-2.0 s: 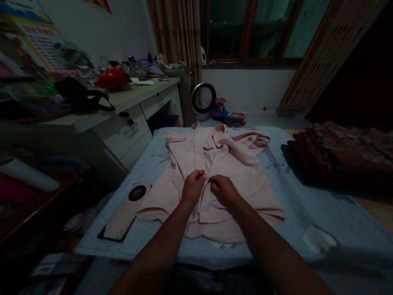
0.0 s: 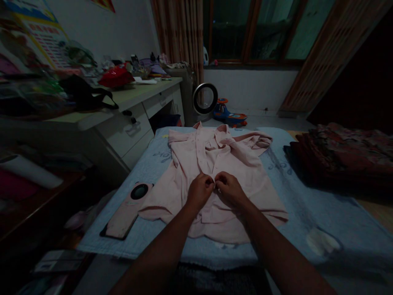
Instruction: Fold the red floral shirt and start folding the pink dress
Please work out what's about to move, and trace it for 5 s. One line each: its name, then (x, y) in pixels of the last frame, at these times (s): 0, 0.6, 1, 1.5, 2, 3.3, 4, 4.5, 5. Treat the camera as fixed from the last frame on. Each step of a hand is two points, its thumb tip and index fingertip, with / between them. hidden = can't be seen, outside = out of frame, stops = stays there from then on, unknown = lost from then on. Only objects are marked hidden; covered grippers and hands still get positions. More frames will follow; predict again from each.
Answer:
left hand: (211, 184)/(213, 184) (212, 184)/(214, 184) (213, 183)/(213, 185) (211, 182)/(211, 184) (211, 193)/(212, 184) (201, 201)/(202, 198) (200, 226)/(215, 197) (179, 206)/(184, 192) (166, 197)/(175, 194)
right hand: (218, 183)/(215, 182) (216, 183)/(215, 178) (216, 183)/(215, 177) (215, 182)/(215, 177) (218, 179)/(216, 181) (232, 215)/(230, 218) (242, 217)/(237, 220) (270, 201)/(272, 194) (284, 208)/(280, 201)

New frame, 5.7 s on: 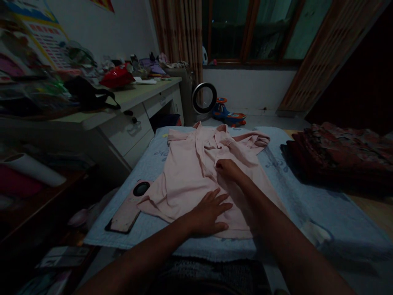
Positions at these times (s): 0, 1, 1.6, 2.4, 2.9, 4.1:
left hand: (227, 227)/(232, 205) (213, 167)/(215, 169) (214, 167)/(216, 169) stops

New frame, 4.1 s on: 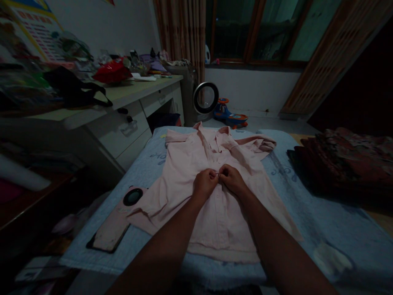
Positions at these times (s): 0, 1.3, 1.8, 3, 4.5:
left hand: (217, 177)/(216, 178) (214, 177)/(215, 178) (215, 177)/(215, 178) (217, 171)/(219, 169) (215, 163)/(217, 162)
right hand: (221, 176)/(220, 175) (219, 174)/(220, 173) (219, 176)/(219, 169) (219, 165)/(216, 164) (220, 163)/(218, 163)

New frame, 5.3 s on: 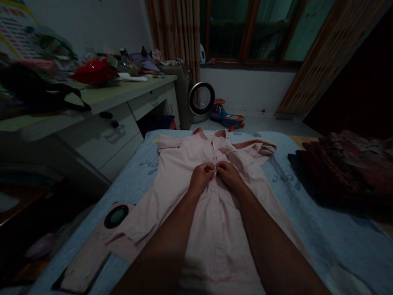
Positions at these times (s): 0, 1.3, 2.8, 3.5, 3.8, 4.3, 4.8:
right hand: (217, 170)/(215, 170) (217, 171)/(217, 168) (230, 167)/(227, 162) (221, 168)/(218, 168) (221, 170)/(217, 170) (218, 170)/(216, 170) (217, 169)/(214, 169)

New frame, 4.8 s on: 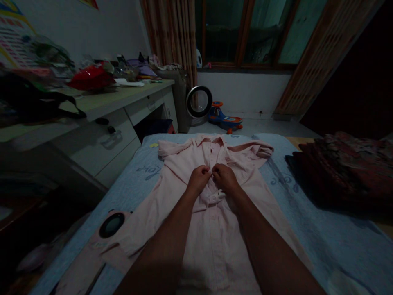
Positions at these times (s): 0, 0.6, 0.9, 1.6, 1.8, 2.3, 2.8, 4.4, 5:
left hand: (209, 175)/(210, 174) (210, 175)/(213, 172) (209, 174)/(213, 173) (212, 174)/(211, 175) (212, 175)/(212, 175) (212, 175)/(212, 175) (210, 172)/(210, 175) (217, 186)/(218, 176) (219, 183)/(215, 183)

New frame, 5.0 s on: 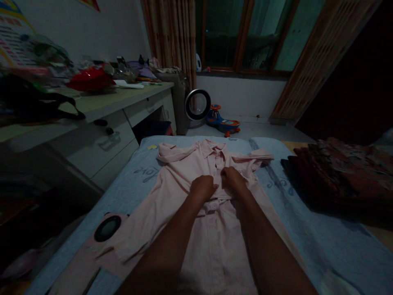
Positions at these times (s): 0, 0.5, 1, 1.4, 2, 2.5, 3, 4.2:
left hand: (216, 186)/(213, 186) (214, 182)/(212, 173) (213, 176)/(212, 174) (211, 174)/(213, 176) (212, 178)/(214, 178) stops

